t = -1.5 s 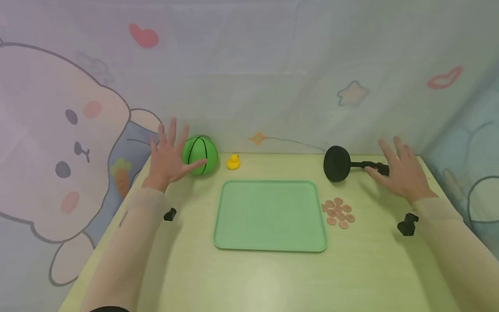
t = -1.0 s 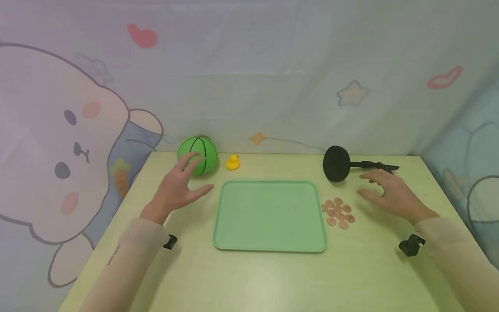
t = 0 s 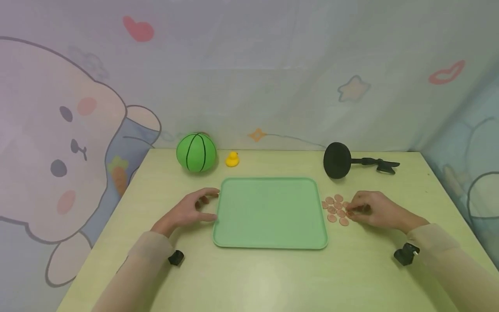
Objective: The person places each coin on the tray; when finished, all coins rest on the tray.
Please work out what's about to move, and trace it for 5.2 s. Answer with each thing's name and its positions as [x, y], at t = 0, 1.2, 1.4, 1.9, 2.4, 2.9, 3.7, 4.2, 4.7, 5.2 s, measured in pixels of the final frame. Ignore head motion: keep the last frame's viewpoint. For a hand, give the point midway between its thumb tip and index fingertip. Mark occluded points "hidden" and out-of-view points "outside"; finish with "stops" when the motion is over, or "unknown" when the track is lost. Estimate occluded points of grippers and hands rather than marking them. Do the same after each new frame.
copper coin: [351, 215] [351, 217] [352, 217] [354, 218] [343, 212] [312, 198] [275, 194] [264, 194] [260, 195] [258, 195]
right hand: [340, 212] [342, 215] [343, 215] [344, 216] [332, 212] [306, 197] [269, 193] [260, 192] [256, 192] [255, 192]

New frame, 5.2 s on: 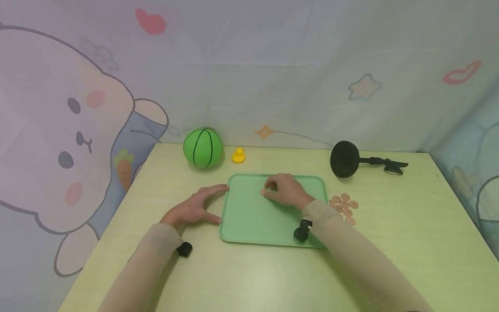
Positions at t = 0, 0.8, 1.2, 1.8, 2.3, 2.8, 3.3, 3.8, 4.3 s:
right hand: [261, 189] [286, 190] [304, 190] [333, 193] [345, 201] stops

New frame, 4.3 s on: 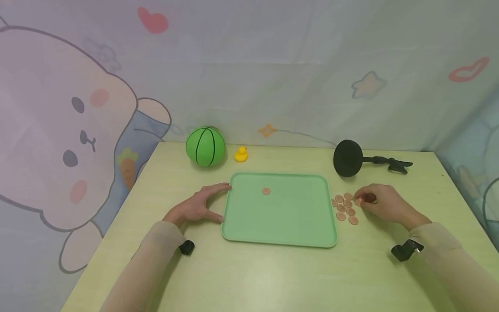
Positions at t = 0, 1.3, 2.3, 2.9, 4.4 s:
copper coin: [359, 202] [335, 190] [289, 189] [282, 192] [279, 191]
right hand: [348, 199] [325, 190] [283, 187] [276, 190] [275, 189]

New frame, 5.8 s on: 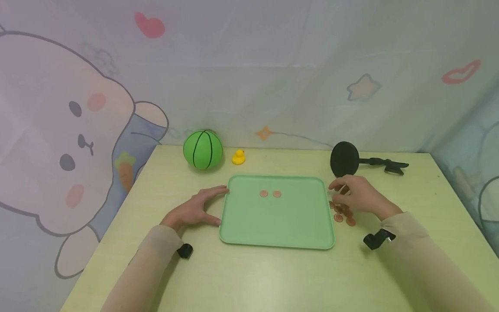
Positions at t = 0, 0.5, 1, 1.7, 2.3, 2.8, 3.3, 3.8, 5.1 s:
copper coin: [345, 198] [345, 198] [346, 198] [348, 198] [351, 198] [352, 198] [355, 199] [353, 198] [319, 192]
right hand: [324, 191] [338, 194] [337, 196] [338, 195] [341, 195] [342, 195] [345, 196] [342, 196] [311, 190]

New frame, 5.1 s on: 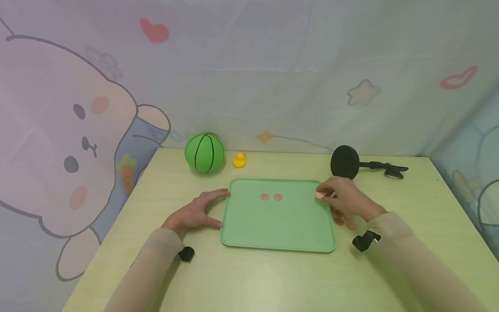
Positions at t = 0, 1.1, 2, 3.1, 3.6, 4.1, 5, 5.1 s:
copper coin: [320, 195] [295, 196] stops
right hand: [312, 193] [289, 194] [285, 194] [300, 191] [321, 194] [333, 197] [338, 202] [339, 203]

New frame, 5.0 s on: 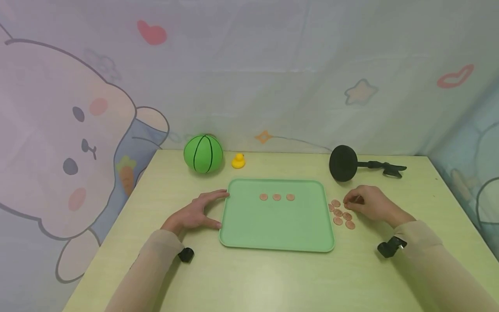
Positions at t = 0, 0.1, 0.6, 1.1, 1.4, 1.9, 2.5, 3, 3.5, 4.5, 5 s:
copper coin: [346, 206] [347, 206] [349, 206] [351, 206] [350, 205] [348, 205] [349, 206] [346, 204] [328, 198] [279, 203] [270, 206]
right hand: [337, 202] [338, 203] [340, 203] [341, 203] [341, 202] [340, 203] [339, 205] [337, 201] [319, 197] [274, 200] [265, 203]

